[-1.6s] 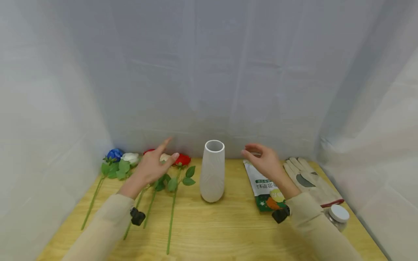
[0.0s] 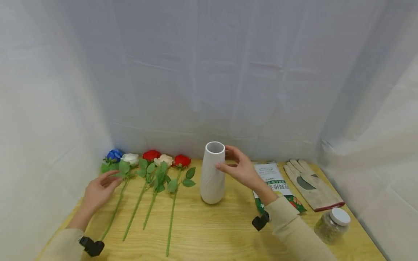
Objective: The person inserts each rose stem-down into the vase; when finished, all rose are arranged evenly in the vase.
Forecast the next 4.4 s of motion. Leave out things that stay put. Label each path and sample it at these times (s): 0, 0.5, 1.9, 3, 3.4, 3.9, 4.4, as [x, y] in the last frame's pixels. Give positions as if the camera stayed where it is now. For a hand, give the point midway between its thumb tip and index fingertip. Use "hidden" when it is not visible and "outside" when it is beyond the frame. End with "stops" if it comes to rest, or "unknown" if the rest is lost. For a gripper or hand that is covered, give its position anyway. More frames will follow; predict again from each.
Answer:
blue rose: [107, 170] [107, 170] [108, 178] [108, 150] [121, 144] [134, 135] [145, 121]
left hand: [119, 173] [102, 179] [99, 187] [117, 165] [131, 155] [148, 142] [162, 129]

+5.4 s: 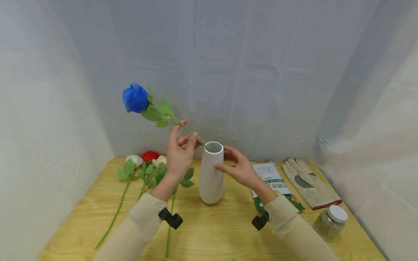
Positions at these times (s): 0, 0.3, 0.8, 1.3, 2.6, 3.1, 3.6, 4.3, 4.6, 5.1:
blue rose: [174, 118] [182, 124] [192, 129] [202, 135] [215, 145] stops
left hand: [188, 128] [190, 130] [195, 133] [199, 135] [201, 144] [175, 146] [143, 162] [121, 179] [118, 185] [119, 191]

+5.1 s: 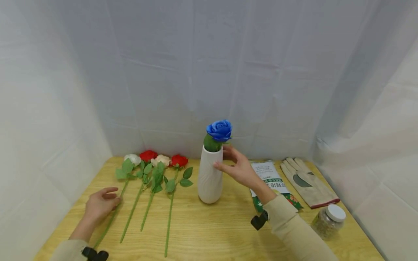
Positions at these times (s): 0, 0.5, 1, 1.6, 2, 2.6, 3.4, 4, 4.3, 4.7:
white rose: [125, 186] [123, 189] [119, 187] [125, 180] [126, 173] [118, 156] [121, 134] [136, 121] [151, 119] [167, 119]
left hand: [117, 190] [118, 193] [115, 187] [122, 179] [127, 171] [127, 156] [133, 134] [150, 121] [161, 120] [175, 123]

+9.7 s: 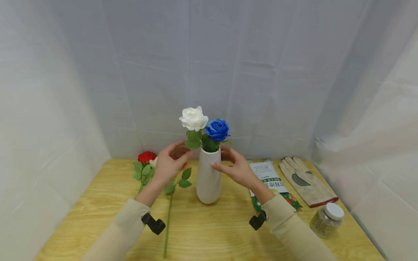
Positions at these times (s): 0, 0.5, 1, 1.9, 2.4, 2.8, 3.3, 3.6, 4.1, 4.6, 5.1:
red rose: [140, 187] [140, 187] [140, 187] [140, 187] [139, 189] [137, 184] [136, 176] [135, 170] [132, 157] [131, 148] [135, 137]
left hand: [186, 147] [155, 159] [133, 174] [134, 186] [135, 188] [133, 183] [135, 174] [134, 166] [136, 156] [134, 147] [140, 136]

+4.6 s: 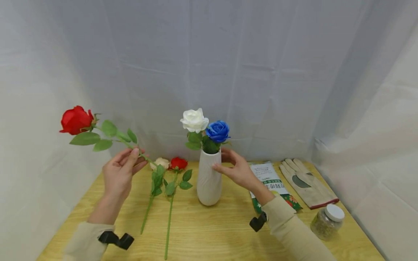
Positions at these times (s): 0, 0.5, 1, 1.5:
red rose: [133, 149] [138, 138] [143, 131] [153, 128]
left hand: [136, 148] [141, 137] [145, 130] [158, 129]

